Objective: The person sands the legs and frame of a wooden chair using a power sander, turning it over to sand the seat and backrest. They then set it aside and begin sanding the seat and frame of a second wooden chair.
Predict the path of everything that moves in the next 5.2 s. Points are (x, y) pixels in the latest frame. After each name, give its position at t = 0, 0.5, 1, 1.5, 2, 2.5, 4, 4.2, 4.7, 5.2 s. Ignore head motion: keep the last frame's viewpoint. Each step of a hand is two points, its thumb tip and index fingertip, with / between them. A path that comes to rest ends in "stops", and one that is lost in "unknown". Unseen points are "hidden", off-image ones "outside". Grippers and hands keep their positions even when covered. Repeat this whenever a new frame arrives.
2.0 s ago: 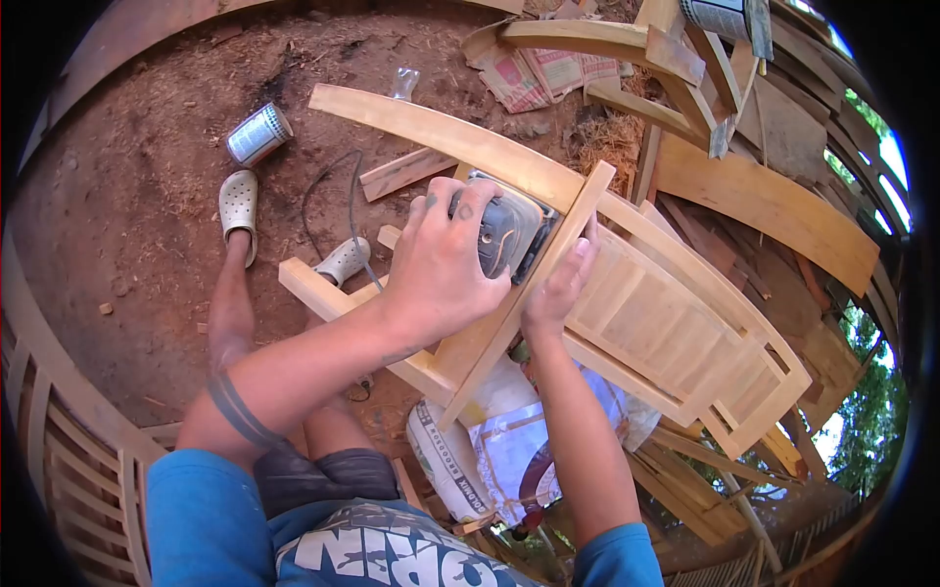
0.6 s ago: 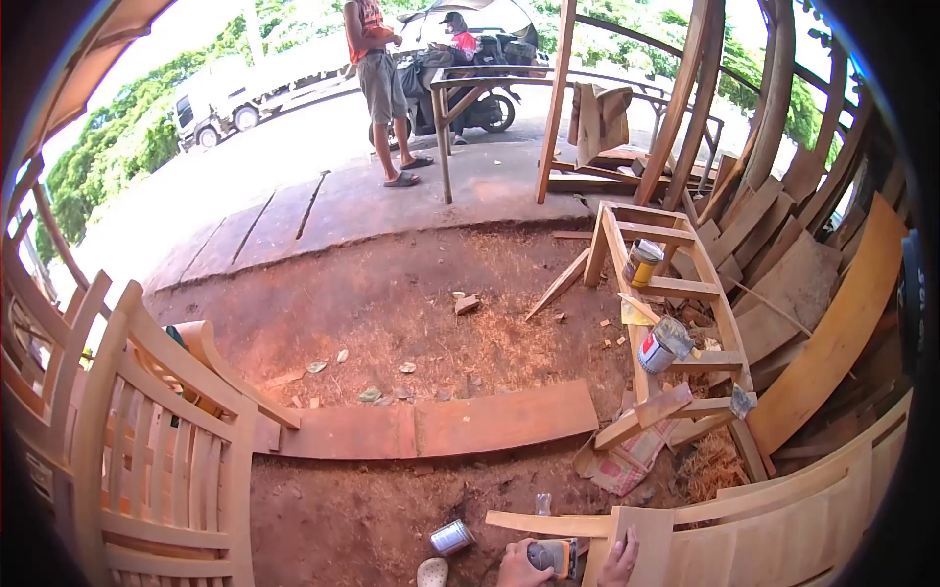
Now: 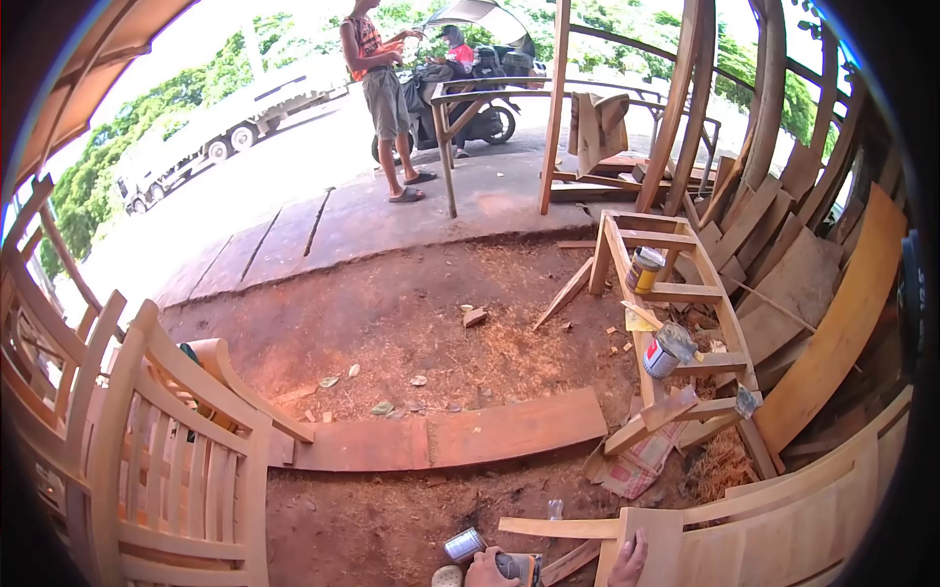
orange and grey power sander: (519, 569) (515, 575) (544, 579) outside outside outside (587, 523) (589, 514) (553, 519) (578, 521)
light wooden chair with panelled backrest: (654, 555) (652, 559) (637, 568) (623, 575) (614, 582) (619, 578) hidden (622, 566) (612, 562) (615, 560)
left hand: (521, 581)/(503, 552) (520, 584)/(502, 555) outside/(530, 568) outside outside outside (589, 534)/(584, 508) (591, 525)/(583, 501) (551, 525)/(540, 506) (582, 532)/(571, 509)

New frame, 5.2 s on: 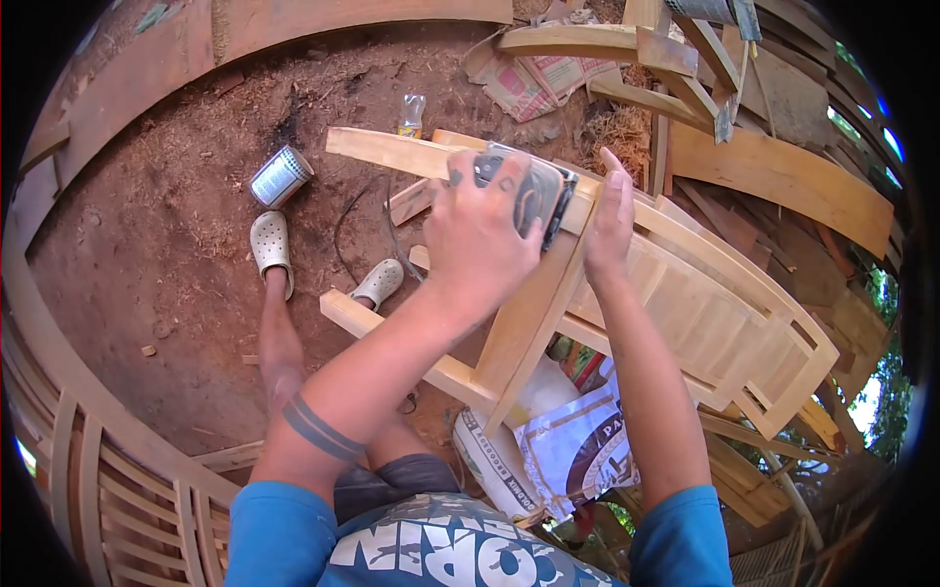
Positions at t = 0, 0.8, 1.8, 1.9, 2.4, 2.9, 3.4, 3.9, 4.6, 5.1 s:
orange and grey power sander: (526, 195) (531, 215) (551, 211) (553, 195) (510, 185) (418, 168) (411, 156) (480, 192) (349, 150) (311, 139)
light wooden chair with panelled backrest: (566, 286) (574, 288) (571, 294) (565, 293) (560, 287) (565, 279) (571, 278) (560, 277) (556, 256) (554, 261)
left hand: (527, 221)/(516, 160) (525, 245)/(526, 187) (546, 238)/(548, 178) (554, 225)/(553, 160) (513, 214)/(497, 152) (412, 183)/(389, 134) (405, 162)/(375, 120) (477, 223)/(467, 165) (345, 162)/(319, 128) (306, 139)/(281, 118)
right hand: (615, 172)/(602, 151) (618, 173)/(609, 151) (626, 176)/(629, 151) (624, 176)/(628, 151) (615, 172)/(617, 150) (616, 170)/(613, 150) stops

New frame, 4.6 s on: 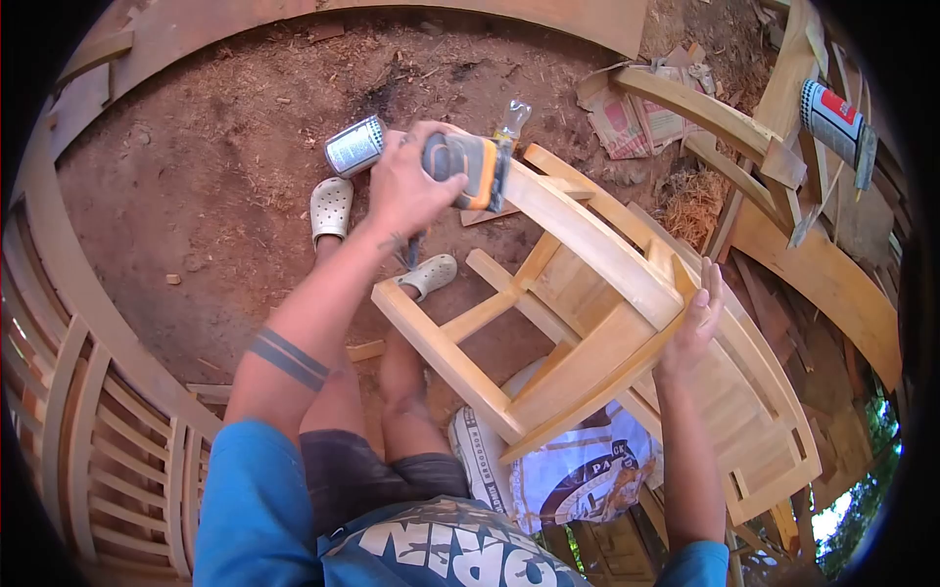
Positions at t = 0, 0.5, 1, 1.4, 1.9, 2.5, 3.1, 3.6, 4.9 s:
orange and grey power sander: (467, 169) (418, 132) (473, 160) (428, 156) (405, 135) (415, 154) (425, 174) (408, 134) (608, 262)
light wooden chair with panelled backrest: (634, 345) (632, 348) (629, 351) (636, 352) (640, 350) (639, 349) (638, 349) (638, 349) (645, 361)
left hand: (460, 181)/(439, 132) (414, 132)/(389, 98) (464, 169)/(446, 122) (425, 164)/(400, 125) (402, 138)/(378, 103) (410, 160)/(386, 125) (417, 183)/(391, 142) (404, 136)/(376, 106) (588, 298)/(616, 247)

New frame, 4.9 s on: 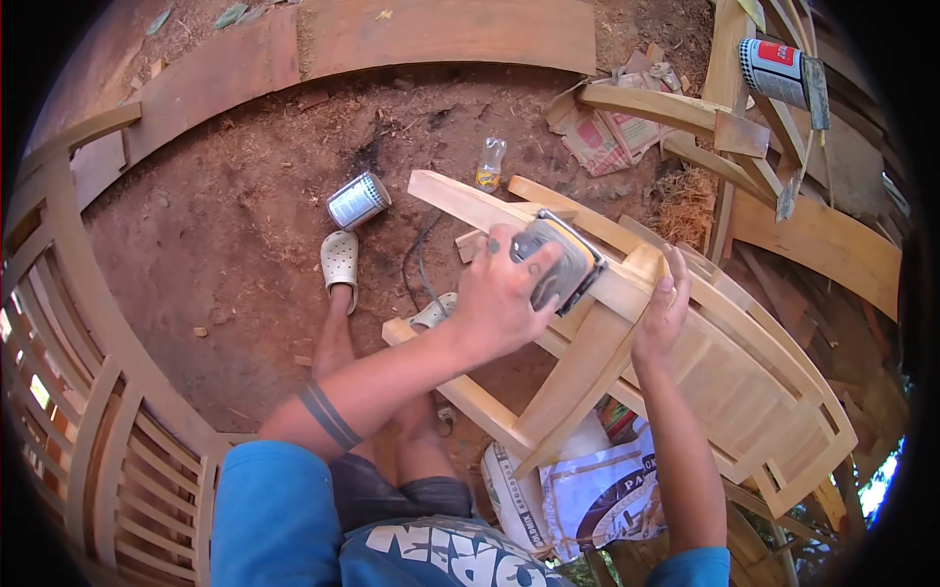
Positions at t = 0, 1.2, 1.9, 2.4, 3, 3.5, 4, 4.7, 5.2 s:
orange and grey power sander: (555, 263) (539, 277) (607, 313) (611, 306) (415, 196) (536, 269) (626, 312) (544, 240) (391, 183)
left hand: (546, 299)/(556, 247) (529, 295)/(514, 243) (594, 343)/(603, 292) (604, 341)/(613, 287) (410, 200)/(385, 167) (526, 284)/(518, 230) (611, 324)/(628, 272) (534, 246)/(522, 193) (386, 189)/(368, 155)
right hand: (667, 272)/(671, 247) (685, 283)/(676, 249) stops

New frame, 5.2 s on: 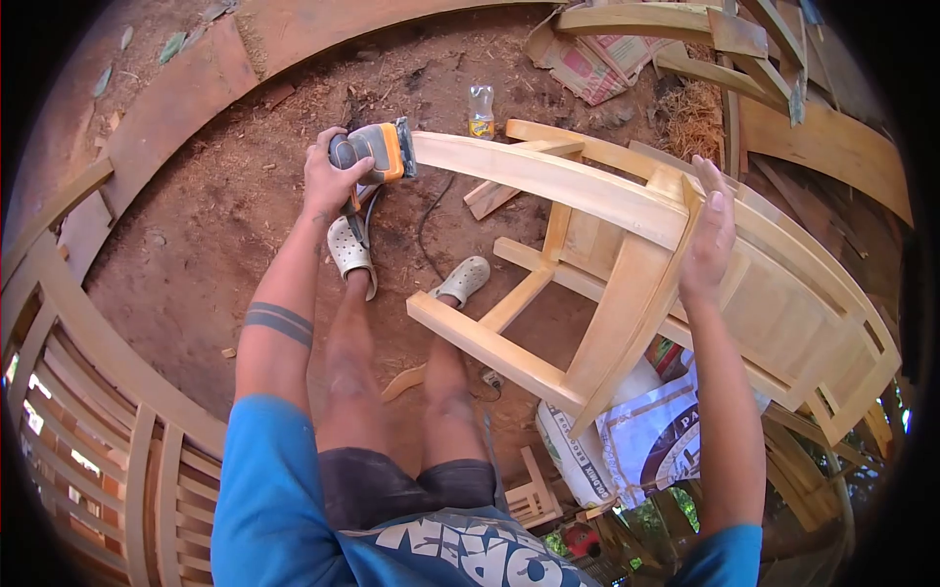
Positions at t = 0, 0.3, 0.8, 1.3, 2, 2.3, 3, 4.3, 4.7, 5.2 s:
orange and grey power sander: (374, 153) (331, 184) (246, 298) (366, 308) (629, 261) (645, 253) (454, 191) (366, 201) (393, 189) (518, 236)
light wooden chair with panelled backrest: (654, 291) (652, 279) (639, 292) (641, 304) (637, 303) (641, 303) (654, 299) (603, 298) (618, 302) (640, 311)
left hand: (370, 160)/(342, 131) (324, 187)/(285, 174) (239, 311)/(203, 299) (360, 330)/(318, 296) (593, 289)/(639, 305) (607, 292)/(649, 306) (437, 231)/(459, 230) (367, 217)/(338, 207) (403, 213)/(368, 200) (535, 267)/(486, 251)
right hand: (717, 191)/(701, 161) (691, 191)/(713, 159) (480, 217)/(481, 174) (617, 360)/(663, 339) (674, 303)/(688, 269) (674, 304)/(688, 269) (676, 307)/(686, 290) (493, 200)/(450, 166) (638, 263)/(655, 211) (679, 273)/(697, 236)

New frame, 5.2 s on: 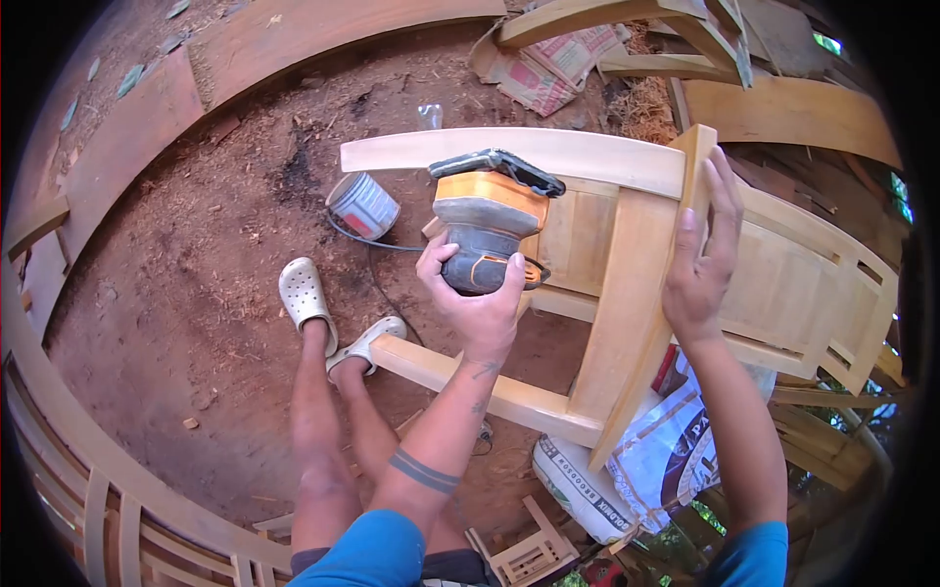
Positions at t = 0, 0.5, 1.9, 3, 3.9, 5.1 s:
orange and grey power sander: (489, 220) (544, 226) (524, 424) (569, 439) (474, 400) (406, 370)
light wooden chair with panelled backrest: (654, 286) (663, 291) (651, 304) (648, 312) (641, 304) (641, 307)
left hand: (516, 258)/(452, 244) (570, 267)/(499, 248) (512, 442)/(510, 384) (558, 457)/(557, 406) (468, 411)/(454, 362) (394, 382)/(383, 339)
right hand: (696, 210)/(706, 158) (708, 213)/(721, 161) (674, 286)/(691, 252) stops

